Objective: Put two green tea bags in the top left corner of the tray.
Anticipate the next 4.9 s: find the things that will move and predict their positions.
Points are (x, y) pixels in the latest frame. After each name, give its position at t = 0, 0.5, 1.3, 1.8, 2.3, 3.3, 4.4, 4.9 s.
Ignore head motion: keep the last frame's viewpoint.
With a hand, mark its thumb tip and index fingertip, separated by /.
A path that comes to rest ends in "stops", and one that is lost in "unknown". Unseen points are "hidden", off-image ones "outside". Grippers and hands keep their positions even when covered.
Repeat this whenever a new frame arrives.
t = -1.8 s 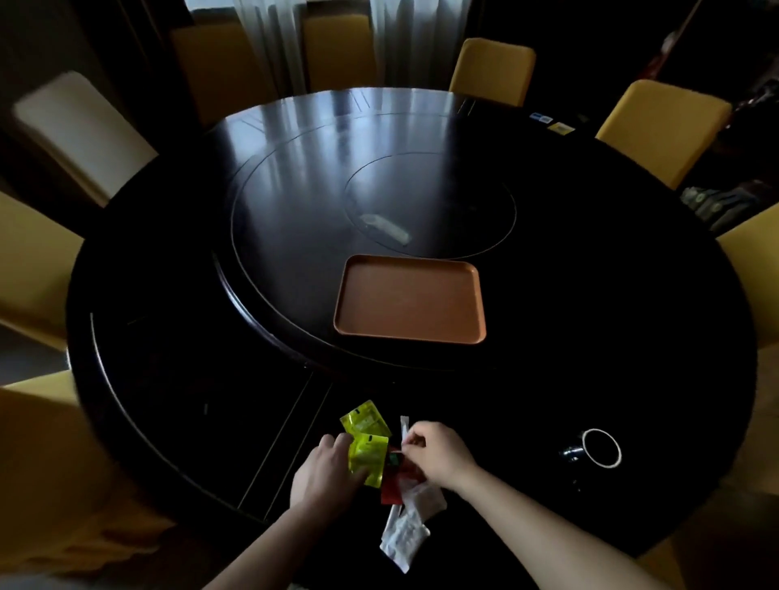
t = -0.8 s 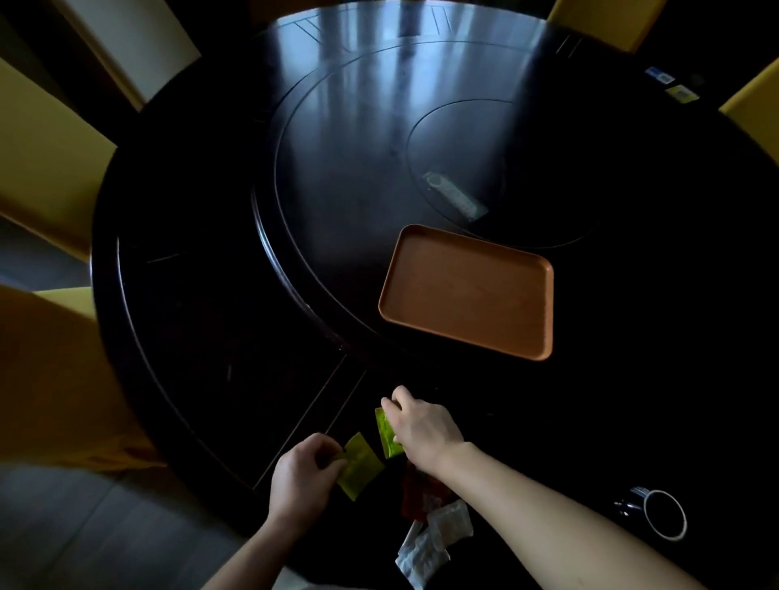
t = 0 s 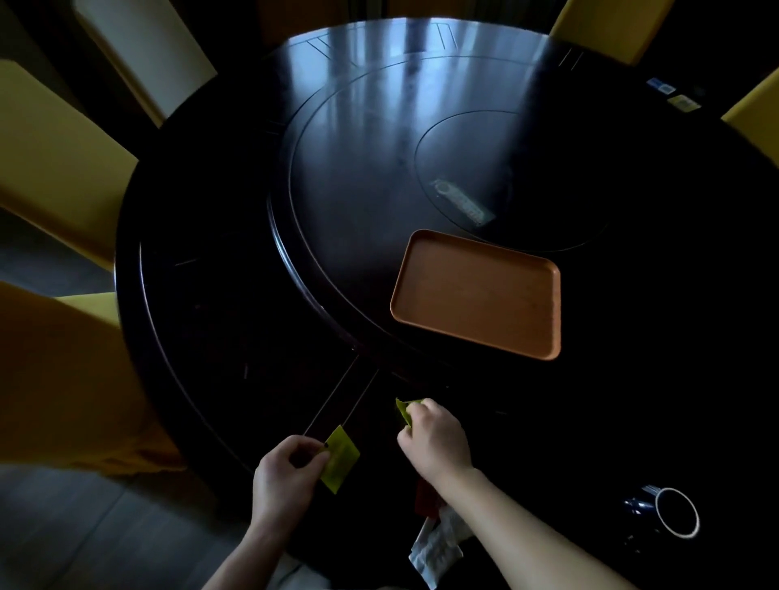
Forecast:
green tea bag: (338, 457) (371, 409) (439, 326) (473, 285) (453, 283) (431, 255) stops
green tea bag: (407, 412) (444, 390) (502, 298) (516, 302) (507, 307) (469, 266) (462, 259) (461, 259)
left hand: (329, 457)/(326, 451) (359, 392)/(359, 390) (456, 266)/(456, 259) (468, 294)/(466, 280) (450, 323)/(448, 304) (433, 286)/(429, 276) (436, 284)/(434, 266) (435, 290)/(434, 266)
right hand: (409, 423)/(413, 422) (458, 386)/(455, 386) (514, 294)/(515, 293) (523, 299)/(528, 295) (507, 322)/(515, 303) (467, 277)/(473, 261) (459, 273)/(463, 257) (460, 271)/(465, 254)

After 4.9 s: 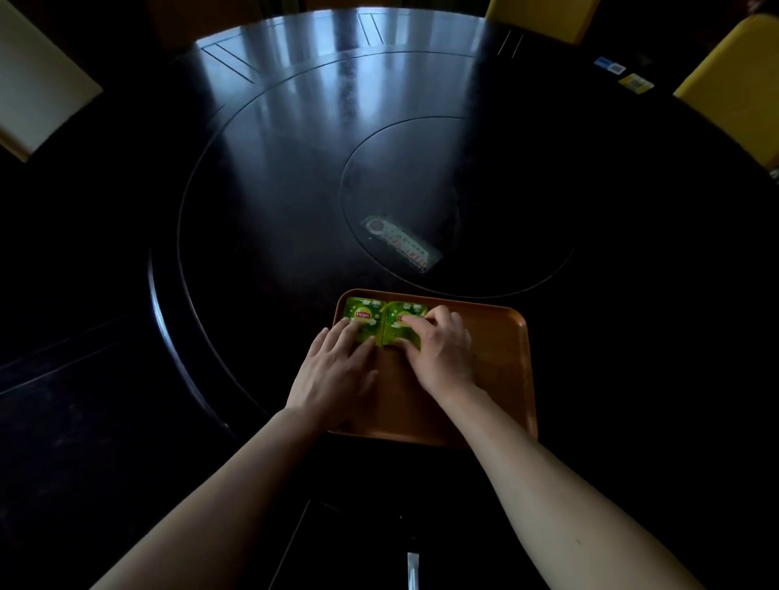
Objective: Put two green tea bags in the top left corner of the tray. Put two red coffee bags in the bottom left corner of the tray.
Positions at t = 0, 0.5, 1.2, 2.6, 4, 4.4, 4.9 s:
red coffee bag: hidden outside outside (371, 397) (375, 384) (371, 384) (363, 380)
red coffee bag: hidden outside outside (446, 395) (430, 395) (423, 390) (407, 381)
left hand: (374, 372)/(371, 336) (358, 527)/(361, 504) outside (350, 433)/(362, 410) (375, 413)/(379, 378) (374, 411)/(375, 377) (368, 402)/(366, 378)
right hand: (403, 340)/(408, 316) (445, 453)/(444, 453) outside (481, 405)/(477, 394) (435, 410)/(430, 382) (430, 409)/(433, 381) (417, 397)/(418, 373)

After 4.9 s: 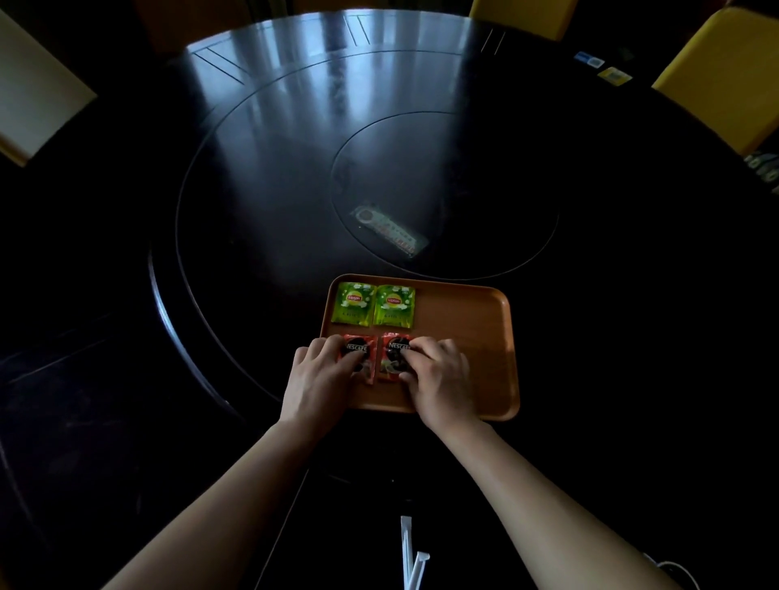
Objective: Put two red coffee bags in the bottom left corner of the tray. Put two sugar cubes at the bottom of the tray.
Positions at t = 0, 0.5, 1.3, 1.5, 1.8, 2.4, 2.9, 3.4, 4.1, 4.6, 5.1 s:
red coffee bag: (397, 358) (395, 352) (389, 348) (393, 374) (390, 349) stops
wrapped brown sugar cube: outside outside outside outside outside outside outside outside outside (346, 554) (356, 396)
wrapped brown sugar cube: outside outside outside outside outside outside outside outside outside outside (441, 427)
left hand: (361, 378)/(359, 356) (350, 388)/(360, 356) (347, 386)/(358, 350) (347, 407)/(358, 374) (358, 474)/(357, 466) outside outside outside outside (338, 562)/(348, 562) (360, 410)/(349, 410)
right hand: (407, 371)/(407, 350) (404, 374)/(405, 353) (399, 374)/(398, 353) (405, 391)/(408, 372) (443, 421)/(443, 419) outside outside outside outside outside (450, 425)/(451, 423)

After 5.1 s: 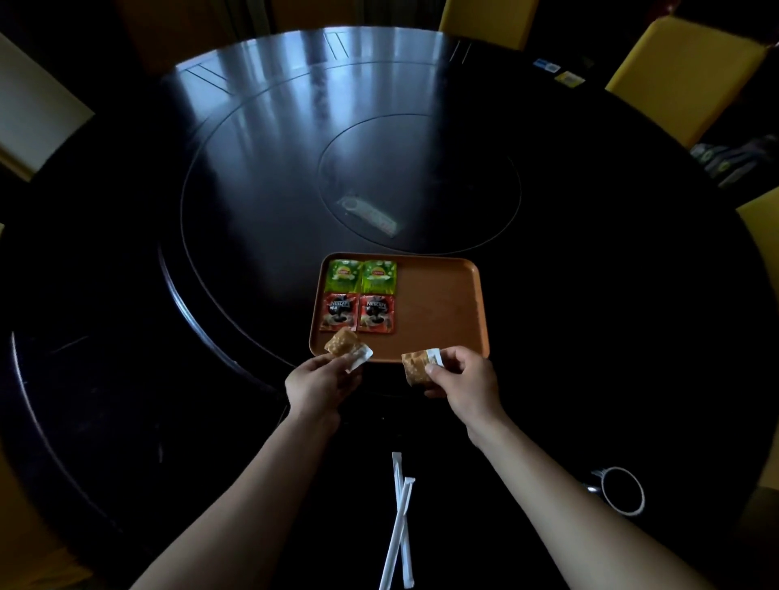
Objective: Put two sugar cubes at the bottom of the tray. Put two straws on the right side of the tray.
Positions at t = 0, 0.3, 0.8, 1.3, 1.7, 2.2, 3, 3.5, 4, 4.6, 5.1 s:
wrapped brown sugar cube: (421, 366) (411, 340) (393, 347) (384, 344) (381, 346) (378, 343) stops
white paper-wrapped straw: (397, 535) (397, 535) (397, 535) (397, 535) (397, 535) (397, 535) (397, 535) (397, 535) (397, 535) (371, 524) (363, 502)
left hand: (352, 357)/(343, 359) (346, 353)/(348, 358) (348, 388)/(358, 350) (345, 386)/(352, 353) (343, 389)/(349, 354) (340, 389)/(349, 350) (339, 387)/(345, 353) (337, 388)/(344, 350) (379, 496)/(365, 490) (364, 539)/(352, 541) (355, 523)/(350, 523)
right hand: (428, 364)/(428, 360) (419, 342)/(421, 338) (405, 344)/(410, 345) (398, 339)/(407, 346) (395, 344)/(408, 351) (382, 345)/(403, 344) (379, 347)/(396, 346) (387, 346)/(397, 350) (418, 440)/(426, 445) (396, 533)/(420, 533) (412, 531)/(424, 525)

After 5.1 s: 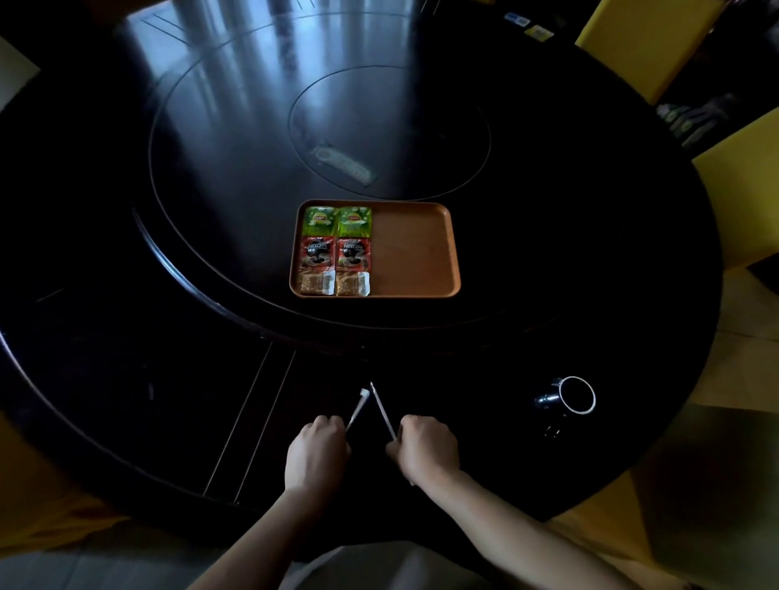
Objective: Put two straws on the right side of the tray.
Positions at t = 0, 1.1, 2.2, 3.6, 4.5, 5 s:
white paper-wrapped straw: (348, 426) (352, 364) (390, 259) (393, 256) stops
white paper-wrapped straw: (391, 429) (415, 370) (423, 258) (418, 268) (414, 265) (412, 263)
left hand: (341, 439)/(337, 440) (357, 359)/(358, 362) (390, 251)/(392, 251) (399, 264)/(395, 260) (399, 272)/(397, 257) (371, 253)/(371, 243)
right hand: (393, 442)/(404, 438) (415, 380)/(415, 382) (427, 255)/(429, 259) (417, 270)/(419, 251) (419, 266)/(419, 245) (405, 261)/(408, 242)

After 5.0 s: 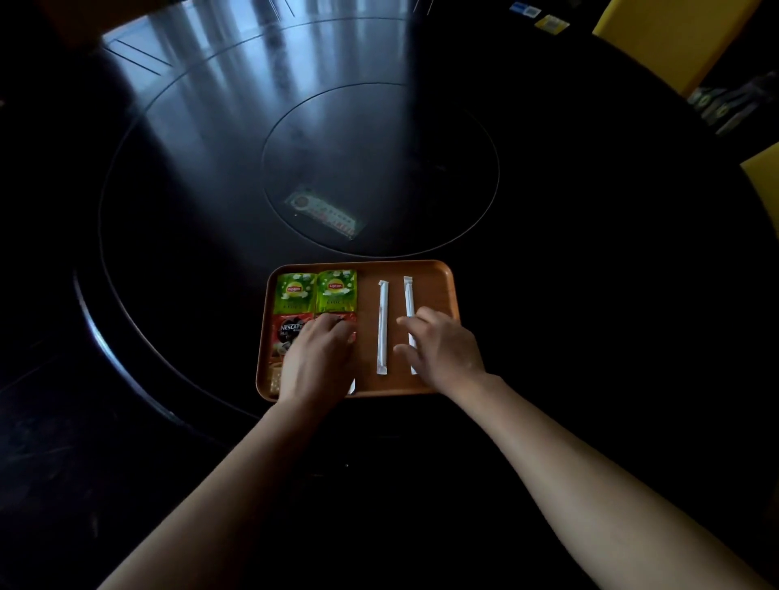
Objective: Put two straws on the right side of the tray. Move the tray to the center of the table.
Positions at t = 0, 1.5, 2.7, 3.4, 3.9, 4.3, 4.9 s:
brown rectangular tray: (360, 330) (361, 330) (376, 232) (378, 199) (377, 198) (375, 175) (376, 153)
white paper-wrapped straw: (410, 325) (418, 200) stops
left hand: (353, 343)/(353, 328) (264, 342)/(266, 338) (288, 236)/(293, 237) (301, 202)/(299, 206) (326, 246)/(302, 225) (325, 216)/(304, 203) (323, 194)/(302, 183)
right hand: (397, 346)/(401, 318) (457, 338)/(468, 337) (464, 237)/(467, 243) (455, 207)/(464, 210) (435, 244)/(457, 227) (431, 216)/(452, 204) (429, 193)/(448, 184)

